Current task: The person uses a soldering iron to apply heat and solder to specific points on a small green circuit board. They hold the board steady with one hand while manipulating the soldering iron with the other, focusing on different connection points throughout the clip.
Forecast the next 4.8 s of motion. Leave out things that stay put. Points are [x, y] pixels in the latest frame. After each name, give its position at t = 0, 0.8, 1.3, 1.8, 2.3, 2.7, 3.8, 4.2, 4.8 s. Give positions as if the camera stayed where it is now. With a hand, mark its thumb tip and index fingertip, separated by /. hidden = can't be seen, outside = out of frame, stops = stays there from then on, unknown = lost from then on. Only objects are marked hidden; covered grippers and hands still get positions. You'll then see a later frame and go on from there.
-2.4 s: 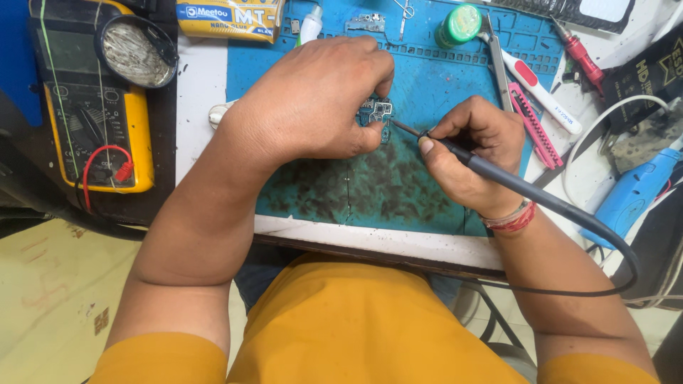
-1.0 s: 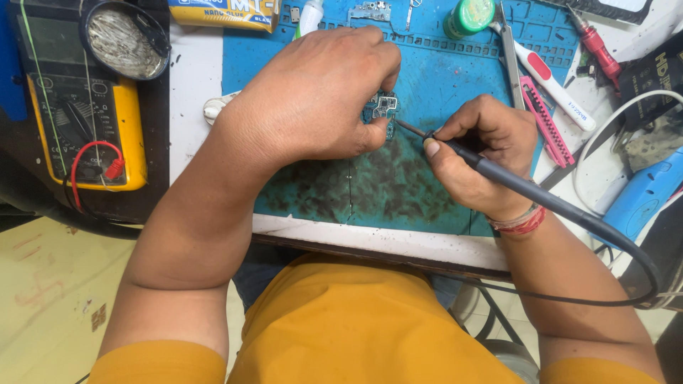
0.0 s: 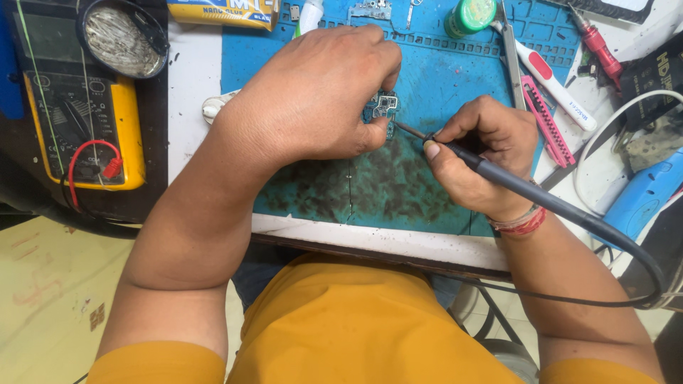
black soldering iron: [493, 172] [495, 171] [495, 170] [494, 170] [496, 168] [506, 169] [478, 191] [492, 190] [507, 180]
small green circuit board: [382, 110] [383, 110] [383, 110] [383, 110] [383, 109] [384, 110] [363, 163] [364, 158] [384, 133]
left hand: [379, 127]/[376, 86] [378, 125]/[376, 84] [377, 126]/[377, 85] [378, 126]/[376, 85] [379, 126]/[376, 84] [379, 124]/[377, 85] [366, 167]/[341, 133] [351, 171]/[366, 120] [381, 148]/[360, 98]
right hand: [434, 143]/[452, 143] [435, 141]/[453, 141] [435, 140]/[453, 141] [435, 139]/[454, 139] [436, 137]/[454, 137] [446, 132]/[464, 134] [430, 152]/[444, 145] [444, 147]/[462, 141] [449, 146]/[464, 149]

